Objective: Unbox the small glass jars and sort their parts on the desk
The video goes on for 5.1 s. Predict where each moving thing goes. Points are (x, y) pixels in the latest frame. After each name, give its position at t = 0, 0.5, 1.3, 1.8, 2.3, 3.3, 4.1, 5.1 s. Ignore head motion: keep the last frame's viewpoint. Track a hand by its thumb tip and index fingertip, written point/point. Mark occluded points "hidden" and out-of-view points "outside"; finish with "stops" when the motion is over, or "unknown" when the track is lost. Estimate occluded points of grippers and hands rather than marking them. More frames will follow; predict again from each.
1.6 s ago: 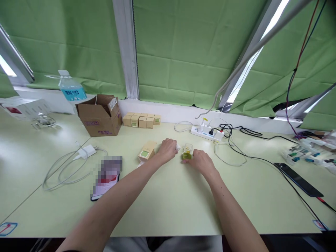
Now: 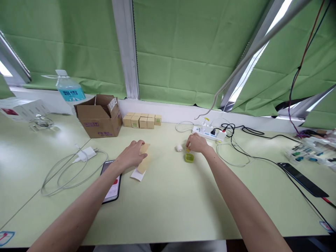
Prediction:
small kraft box with green label: (143, 160) (142, 159) (141, 158) (137, 153) (133, 151) stops
smartphone with white bezel: (111, 182) (111, 182) (111, 182) (111, 182) (108, 182) (93, 172) hidden (95, 171)
small kraft box with green label: (151, 122) (151, 122) (151, 122) (151, 122) (151, 122) (151, 122) (151, 122) (161, 134)
small yellow loop: hidden (191, 147) (184, 153) (179, 157) stops
left hand: (146, 154)/(144, 145) (144, 152)/(142, 145) (142, 153)/(138, 143) (139, 152)/(131, 146) (122, 190)/(107, 170) (98, 179)/(89, 170) (142, 129)/(145, 120) (161, 136)/(157, 125)
right hand: (191, 148)/(187, 148) (193, 145)/(191, 146) (180, 154)/(179, 157) (138, 181)/(137, 164) (135, 173)/(135, 161) (134, 171)/(134, 159) (147, 192)/(142, 181) (166, 162)/(168, 148)

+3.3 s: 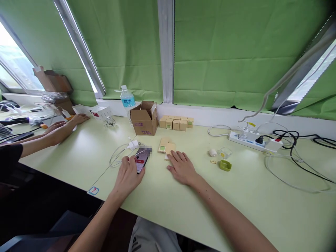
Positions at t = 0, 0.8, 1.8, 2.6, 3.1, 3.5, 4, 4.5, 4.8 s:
small kraft box with green label: (183, 125) (183, 125) (194, 136) (200, 178) (198, 180) (202, 173) (207, 171) (207, 172) (207, 173)
left hand: (142, 166)/(136, 158) (176, 130)/(179, 122) (194, 137)/(191, 127) (195, 173)/(194, 163) (191, 180)/(196, 167) (185, 170)/(195, 163) (189, 170)/(198, 170) (197, 174)/(200, 169) (198, 178)/(199, 163)
right hand: (168, 166)/(168, 155) (180, 188)/(175, 176) (199, 163)/(202, 150) (196, 187)/(196, 170) (196, 187)/(194, 170) (198, 181)/(200, 168) (204, 178)/(205, 163) stops

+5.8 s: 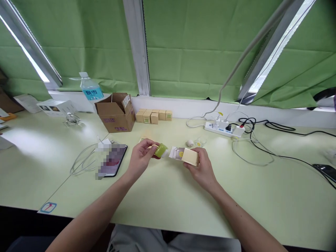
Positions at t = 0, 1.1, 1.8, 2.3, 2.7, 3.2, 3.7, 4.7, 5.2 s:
small kraft box with green label: (190, 157) (190, 153) (188, 149) (204, 146) (194, 147) (189, 147) (189, 147) (187, 152) (188, 150)
green plastic jar cover: (160, 150) (168, 165) stops
small clear glass jar: (180, 153) hidden (174, 148) (173, 163) (178, 167) stops
left hand: (159, 145)/(158, 148) (171, 161)/(176, 161) (173, 150)/(171, 153) (163, 164)/(167, 165) (169, 172)/(171, 172) (184, 160)/(184, 149) (182, 154)/(178, 148) (183, 165)/(176, 149) (178, 165)/(179, 148)
right hand: (186, 162)/(191, 152) (193, 159)/(189, 146) (190, 155)/(188, 142) (198, 151)/(205, 140) (191, 152)/(199, 144) (198, 146)/(187, 142) (193, 156)/(185, 147) (186, 161)/(184, 148) (198, 147)/(187, 143)

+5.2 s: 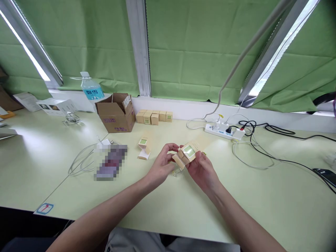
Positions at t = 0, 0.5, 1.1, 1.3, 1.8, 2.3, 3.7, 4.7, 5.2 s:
small kraft box with green label: (188, 152) (191, 148) (192, 147) (192, 147) (194, 150) (186, 150) (146, 138) stops
green plastic jar cover: (166, 165) (166, 165) (166, 165) (166, 165) (166, 165) (166, 165) (166, 165) (163, 167) (173, 152)
white round cap: hidden hidden hidden hidden hidden hidden (166, 169) (166, 170) (175, 156)
left hand: (178, 167)/(179, 150) (176, 161)/(185, 157) (170, 157)/(179, 155) (172, 161)/(184, 160) (178, 159)/(176, 162) (177, 154)/(175, 156) (138, 134)/(136, 131) (151, 143)/(156, 137) (168, 160)/(174, 143)
right hand: (198, 150)/(188, 145) (196, 150)/(190, 147) (193, 152)/(191, 148) (191, 154)/(191, 148) (189, 154)/(197, 152) (187, 153)/(190, 148) (189, 155)/(189, 152) (162, 176)/(163, 156) (177, 153)/(174, 144)

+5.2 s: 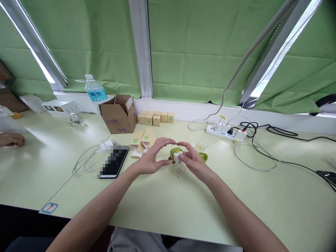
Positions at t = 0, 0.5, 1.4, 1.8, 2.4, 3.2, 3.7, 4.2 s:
green plastic jar cover: (175, 153) (172, 153) (175, 154) (173, 155) (174, 154) (174, 152) (172, 146) (168, 147)
white round cap: (177, 157) (178, 153) (179, 157) (177, 158) (175, 158) (180, 153) (190, 144) hidden
left hand: (170, 161)/(176, 145) (178, 161)/(177, 149) (178, 157)/(184, 148) (176, 159)/(180, 147) (172, 156)/(181, 151) (176, 153)/(181, 148) (170, 144)/(175, 141) (170, 150)/(169, 142)
right hand: (179, 154)/(176, 145) (181, 156)/(184, 147) (181, 162)/(175, 152) (180, 161)/(173, 154) (179, 161)/(173, 153) (181, 159)/(179, 148) (189, 146)/(192, 141) (183, 147)/(187, 144)

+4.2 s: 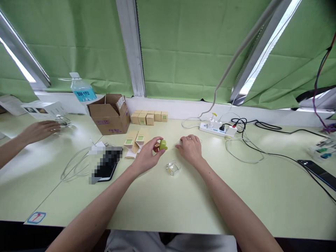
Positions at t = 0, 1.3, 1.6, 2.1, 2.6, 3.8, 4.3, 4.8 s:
green plastic jar cover: (162, 146) (168, 149) (175, 150) (173, 152) stops
left hand: (164, 149)/(163, 141) (169, 155)/(167, 146) (170, 156)/(170, 147) (167, 151)/(168, 153) (169, 152)/(169, 153) (170, 151)/(167, 154) (170, 153)/(169, 151) (168, 153)/(170, 154)
right hand: (178, 146)/(181, 143) (172, 152)/(172, 141) (173, 154)/(171, 145) (169, 158)/(170, 147) stops

